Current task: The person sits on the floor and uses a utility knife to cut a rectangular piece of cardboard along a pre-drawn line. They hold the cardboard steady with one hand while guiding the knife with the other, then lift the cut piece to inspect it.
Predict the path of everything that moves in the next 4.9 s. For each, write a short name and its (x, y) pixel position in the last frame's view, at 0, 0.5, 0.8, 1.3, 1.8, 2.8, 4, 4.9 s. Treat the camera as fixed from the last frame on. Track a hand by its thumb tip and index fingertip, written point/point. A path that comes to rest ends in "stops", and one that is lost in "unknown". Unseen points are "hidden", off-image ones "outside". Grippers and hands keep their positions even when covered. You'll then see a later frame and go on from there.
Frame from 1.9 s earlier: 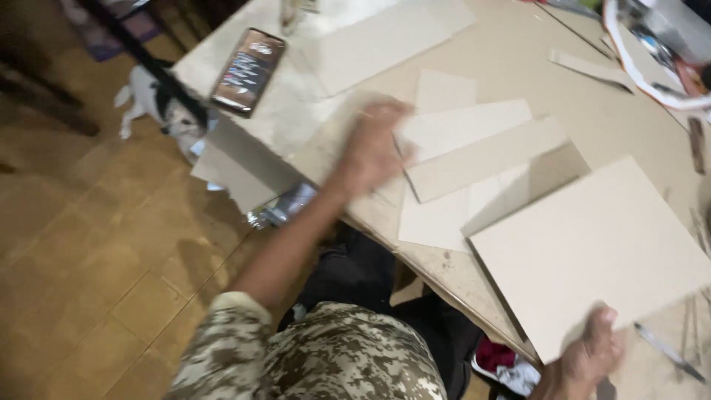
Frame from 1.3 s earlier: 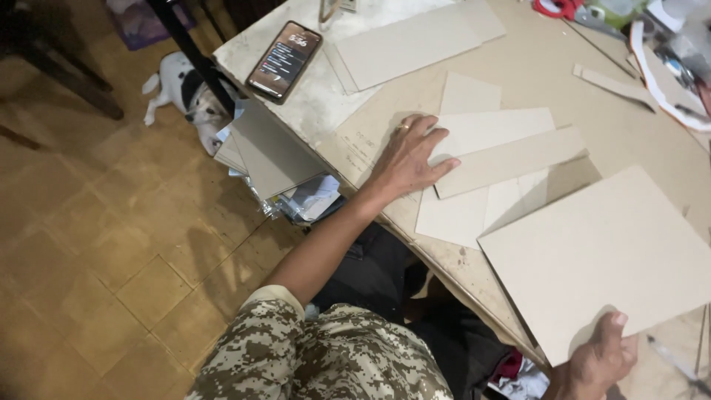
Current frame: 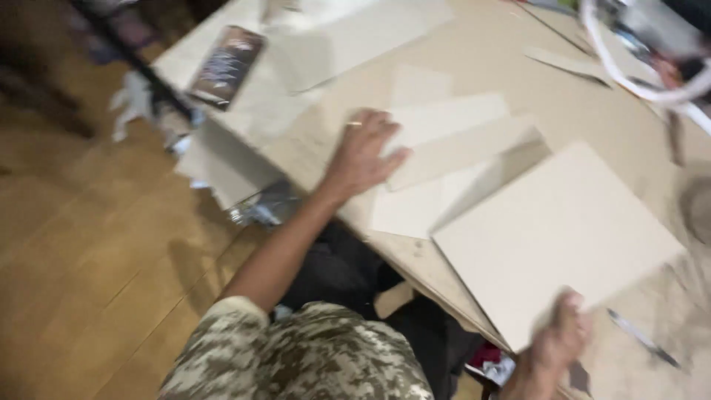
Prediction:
large cardboard sheet: (555, 244) (560, 258) (554, 256) (554, 259) (565, 257) (562, 258) (588, 265) (571, 265)
long narrow cardboard strip: (461, 153) (461, 153) (461, 153) (465, 157) (476, 120) (388, 52) (353, 92) (356, 100)
left hand: (408, 155)/(398, 136) (422, 198)/(416, 152) (416, 187)/(416, 153) (413, 185)/(418, 143) (402, 141)/(406, 129) (324, 79)/(327, 72) (303, 126)/(307, 107) (322, 139)/(310, 109)
right hand: (570, 307)/(576, 295) (585, 305)/(581, 294) (582, 308)/(583, 292) (586, 309)/(586, 292) (588, 307)/(595, 293) (585, 306)/(583, 293) (610, 323)/(591, 311) (599, 324)/(583, 310)

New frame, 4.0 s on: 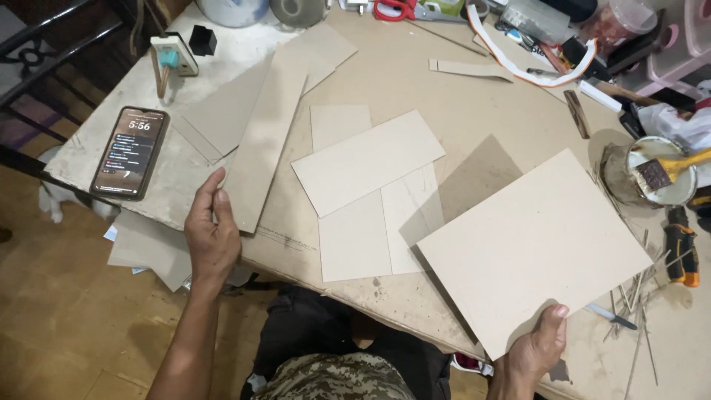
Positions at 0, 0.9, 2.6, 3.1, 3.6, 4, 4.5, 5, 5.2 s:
large cardboard sheet: (533, 251) (520, 252) (530, 252) (490, 249) (541, 301) (522, 290) (462, 273) (230, 271) (221, 270)
long narrow cardboard strip: (264, 144) (272, 150) (267, 149) (293, 138) (300, 139) (275, 130) (273, 124) stops
left hand: (221, 193)/(222, 169) (247, 199)/(227, 170) (226, 193)/(235, 182) (246, 208)/(242, 185) (248, 173)/(244, 149) (227, 166)/(226, 143) (256, 204)/(237, 176) (156, 257)/(163, 237) (145, 258)/(152, 230)
right hand: (564, 306)/(548, 293) (556, 305)/(541, 291) (557, 303)/(542, 301) (529, 297)/(545, 278) (587, 357)/(588, 339) (572, 345)/(576, 329) (526, 322)/(517, 322) (389, 234)/(404, 211) (366, 196)/(375, 171)

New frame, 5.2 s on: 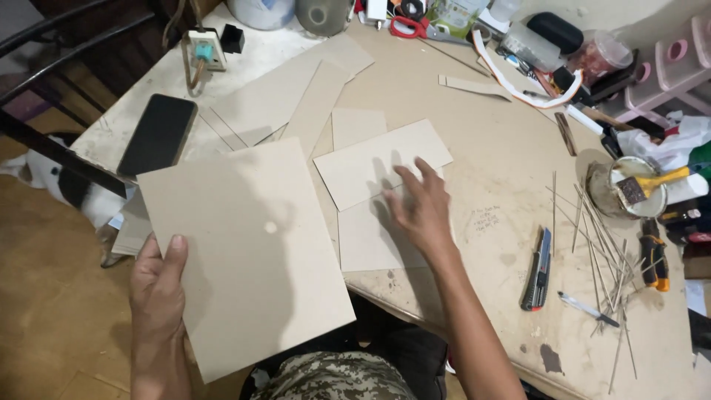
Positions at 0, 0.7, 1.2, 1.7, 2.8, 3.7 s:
large cardboard sheet: (247, 256) (237, 266) (242, 258) (225, 265) (261, 252) (354, 232)
short rectangular cardboard piece: (382, 163) (382, 163) (381, 163) (398, 165) (520, 173) (415, 222)
left hand: (179, 238)/(182, 213) (147, 250)/(150, 242) (154, 237)/(177, 233) (135, 247)/(152, 235) (176, 226)/(188, 227) (306, 194)/(325, 190)
right hand: (385, 193)/(393, 171) (355, 171)/(356, 149) (388, 174)/(437, 134) (459, 148)/(477, 136) (565, 204)/(594, 201) (411, 263)/(432, 273)

